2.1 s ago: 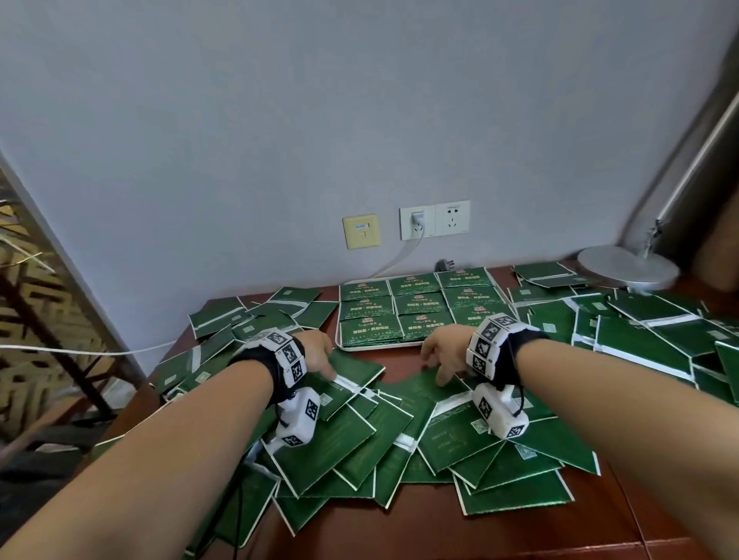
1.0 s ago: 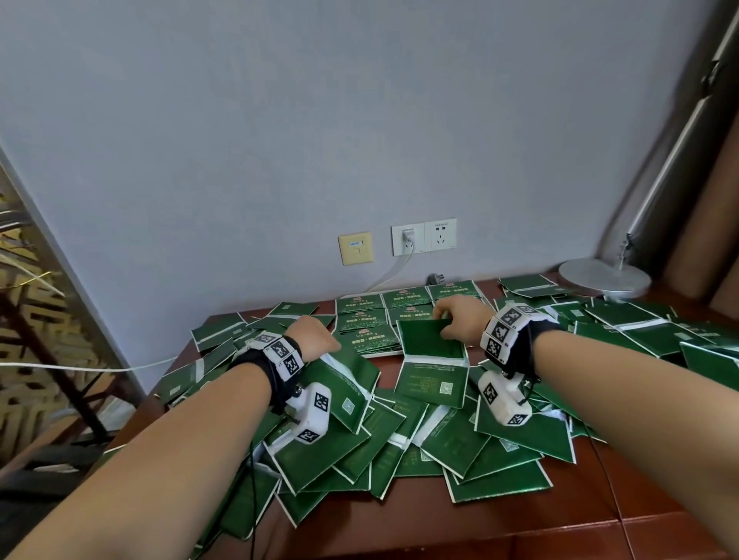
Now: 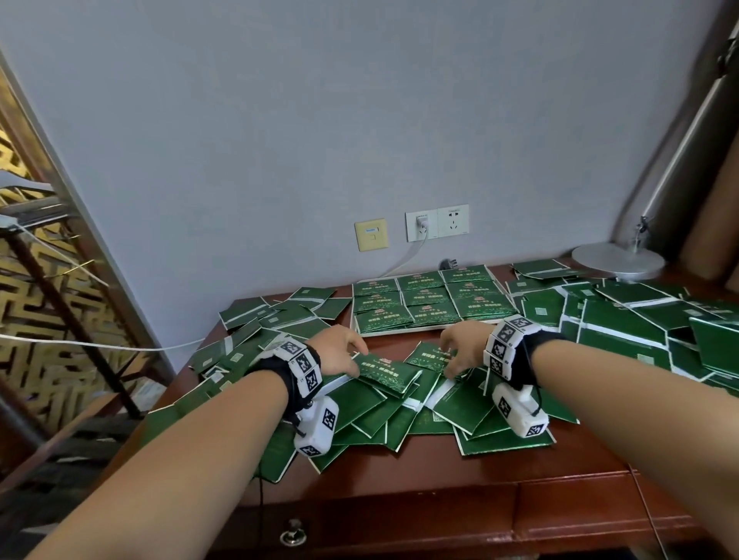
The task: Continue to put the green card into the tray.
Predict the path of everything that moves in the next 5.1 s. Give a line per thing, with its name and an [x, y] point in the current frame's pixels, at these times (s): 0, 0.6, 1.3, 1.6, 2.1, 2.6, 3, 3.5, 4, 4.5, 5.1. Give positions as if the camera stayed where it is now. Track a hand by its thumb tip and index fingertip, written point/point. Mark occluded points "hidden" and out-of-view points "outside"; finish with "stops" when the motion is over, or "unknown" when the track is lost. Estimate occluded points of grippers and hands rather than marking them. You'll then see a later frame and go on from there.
green card: [387, 373] [392, 374] [378, 291] [377, 293] [385, 304] [382, 300] stops
green card: [430, 357] [429, 353] [439, 286] [427, 277] [418, 296] [417, 291] [423, 293] stops
green card: [350, 403] [350, 403] [350, 403] [350, 403] [350, 403] [350, 403] [350, 403] [350, 403] [342, 398] [344, 398] [367, 383]
green card: [379, 413] [379, 413] [379, 413] [379, 413] [379, 413] [379, 413] [379, 413] [379, 413] [385, 385] [381, 376] [403, 359]
left hand: [357, 374]/[366, 356] [376, 388]/[385, 361] [363, 292]/[364, 291] [362, 289]/[364, 290] [380, 302]/[378, 293] [382, 301]/[377, 290] [372, 303]/[372, 292] [335, 362]/[337, 342] [327, 382]/[323, 358] [329, 386]/[326, 345] [358, 375]/[347, 332]
right hand: [443, 374]/[442, 348] [447, 367]/[439, 348] [463, 277]/[452, 273] [446, 269]/[441, 268] [435, 294]/[426, 291] [426, 296]/[419, 287] [421, 296]/[416, 284] [392, 351]/[392, 346] [361, 365]/[358, 356] [354, 359]/[353, 353] [395, 344]/[391, 340]

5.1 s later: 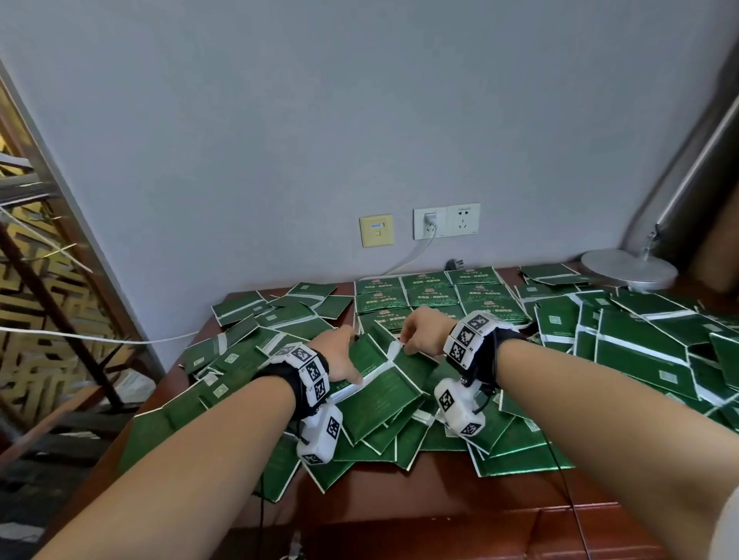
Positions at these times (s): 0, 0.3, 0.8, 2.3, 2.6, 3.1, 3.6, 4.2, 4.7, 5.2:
green card: [372, 390] [390, 388] [398, 381] [422, 380] [412, 358] [397, 300] [403, 313] [398, 314] [392, 316] [392, 316]
green card: [410, 365] [440, 366] [453, 375] [453, 371] [458, 346] [442, 298] [429, 312] [429, 317] [437, 311] [437, 311]
left hand: [364, 383]/[352, 335] [382, 375]/[380, 334] [385, 356]/[396, 341] [409, 397]/[412, 378] [397, 359]/[404, 334] [380, 301]/[386, 294] [399, 329]/[402, 310] [391, 331]/[398, 311] [407, 336]/[409, 314] [506, 361]/[502, 332]
right hand: [406, 351]/[401, 346] [455, 347]/[449, 342] [463, 350]/[470, 343] [480, 380]/[467, 369] [486, 339]/[472, 341] [467, 294]/[459, 290] [450, 311]/[439, 310] [448, 317]/[438, 317] [472, 321]/[458, 311] [606, 347]/[586, 326]

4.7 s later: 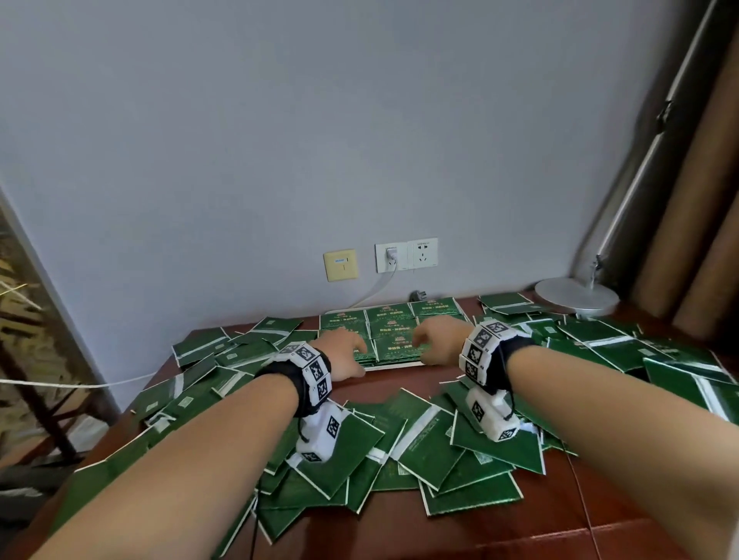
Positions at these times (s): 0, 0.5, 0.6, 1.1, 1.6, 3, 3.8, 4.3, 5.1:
green card: hidden hidden hidden [545, 362] [545, 356] [524, 363] [539, 375] [566, 381] [467, 314]
green card: hidden [570, 386] [570, 386] [591, 380] [587, 379] [580, 383] [589, 382] [585, 376] [506, 311]
left hand: [362, 372]/[366, 350] [454, 394]/[452, 365] [473, 392]/[471, 365] [534, 391]/[531, 368] [531, 369]/[530, 355] [504, 365]/[499, 346] [514, 357]/[517, 350] [529, 415]/[529, 386] [437, 318]/[439, 316]
right hand: [425, 355]/[413, 345] [545, 377]/[528, 357] [572, 378]/[555, 353] [597, 385]/[593, 355] [585, 379]/[587, 354] [595, 361]/[571, 332] [597, 411]/[578, 373] [596, 391]/[590, 381] [520, 306]/[507, 301]

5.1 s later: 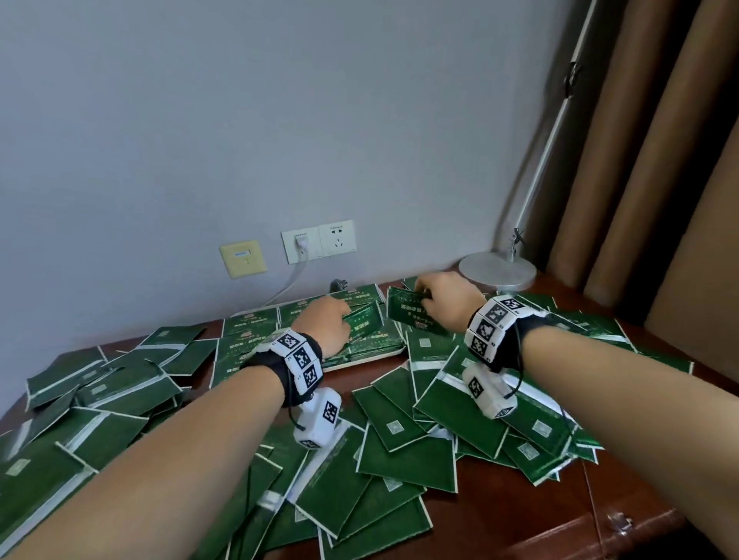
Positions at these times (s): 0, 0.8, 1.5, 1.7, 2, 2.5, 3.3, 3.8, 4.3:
green card: [361, 320] [236, 301] [235, 301] [281, 328] stops
green card: [410, 308] [280, 298] [275, 300] [327, 312] stops
green card: [525, 416] [525, 416] [525, 416] [525, 416] [525, 416] [525, 416] [540, 406] [542, 416] [555, 391]
green card: hidden hidden hidden hidden [516, 411] [551, 397] [600, 377] [594, 380] [610, 385]
left hand: [341, 320]/[346, 315] [231, 308]/[238, 307] [241, 314]/[253, 315] [242, 303]/[254, 302] [288, 299]/[296, 296] [446, 318]/[449, 308] [530, 396]/[525, 370] [512, 433]/[533, 393] [514, 397]/[528, 398]
right hand: [430, 297]/[418, 291] [301, 290]/[294, 294] [294, 305]/[292, 306] [303, 297]/[300, 296] [350, 292]/[345, 286] [519, 321]/[503, 306] [577, 377]/[586, 344] [604, 372]/[551, 364] [593, 368]/[586, 366]

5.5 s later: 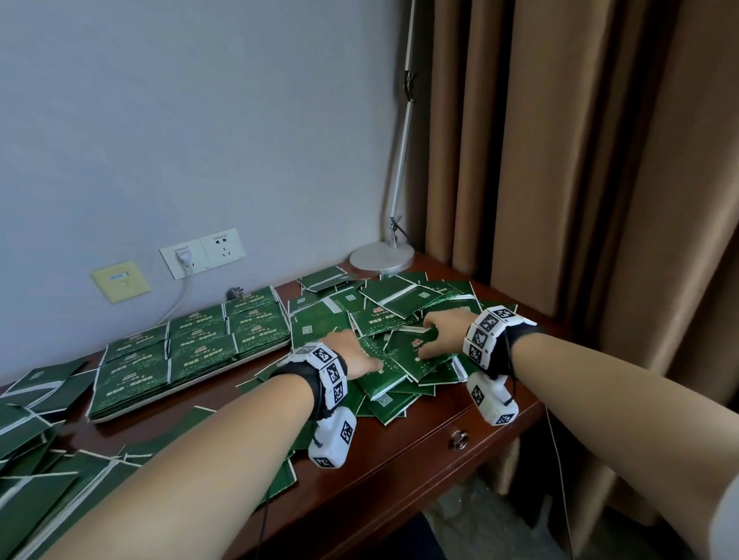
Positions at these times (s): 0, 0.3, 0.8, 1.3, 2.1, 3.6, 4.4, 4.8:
green card: [379, 369] [376, 368] [360, 356] [230, 334] [195, 332] stops
green card: [416, 351] [415, 353] [407, 345] [301, 302] [251, 310] hidden [255, 315] [255, 315]
left hand: [383, 361]/[348, 344] [384, 371]/[347, 345] [347, 353]/[345, 335] [194, 329]/[215, 325] [153, 331]/[178, 322] [299, 317]/[304, 306] [353, 355]/[358, 334] [354, 361]/[355, 332]
right hand: [418, 351]/[426, 324] [413, 359]/[423, 322] [416, 326]/[401, 300] [307, 289]/[301, 264] [263, 302]/[256, 296] [368, 297]/[363, 289] [428, 330]/[425, 314] [395, 324]/[382, 308]

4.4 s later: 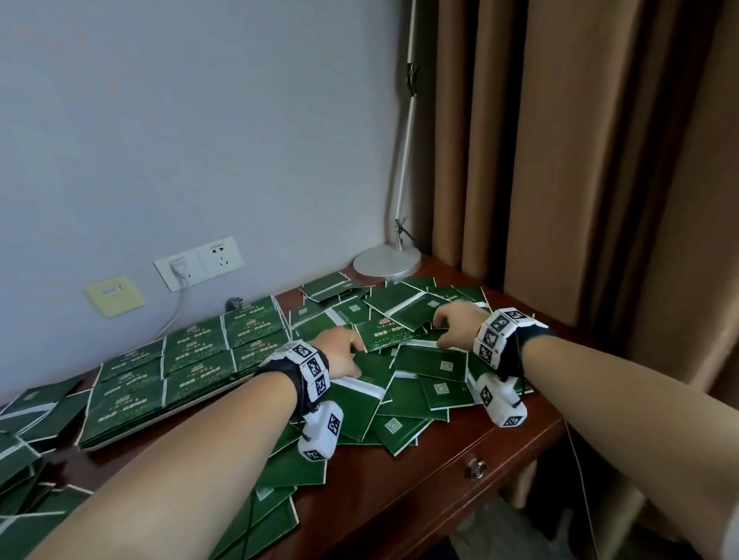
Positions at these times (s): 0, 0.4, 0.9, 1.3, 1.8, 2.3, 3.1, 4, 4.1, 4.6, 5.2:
green card: [358, 396] [359, 394] [337, 387] [324, 375] [339, 377] [297, 359] [185, 367] [193, 368] [187, 372] stops
green card: [383, 334] [382, 333] [371, 336] [372, 333] [385, 339] [350, 312] [241, 354] [252, 352] [258, 348] stops
left hand: [358, 374]/[363, 349] [359, 380]/[360, 347] [326, 368]/[328, 346] [322, 362]/[322, 352] [336, 405]/[332, 374] [301, 386]/[297, 363] [193, 387]/[193, 368] [217, 373]/[214, 356] [219, 367]/[217, 351] [301, 343]/[302, 324] [345, 348]/[343, 328]
right hand: [439, 344]/[435, 326] [403, 339]/[389, 320] [382, 352]/[366, 318] [381, 349]/[377, 327] [398, 341]/[382, 331] [361, 313]/[353, 315] [247, 357]/[233, 349] [242, 359]/[236, 334] [242, 348]/[236, 323] [347, 315]/[338, 288] [428, 310]/[419, 289]

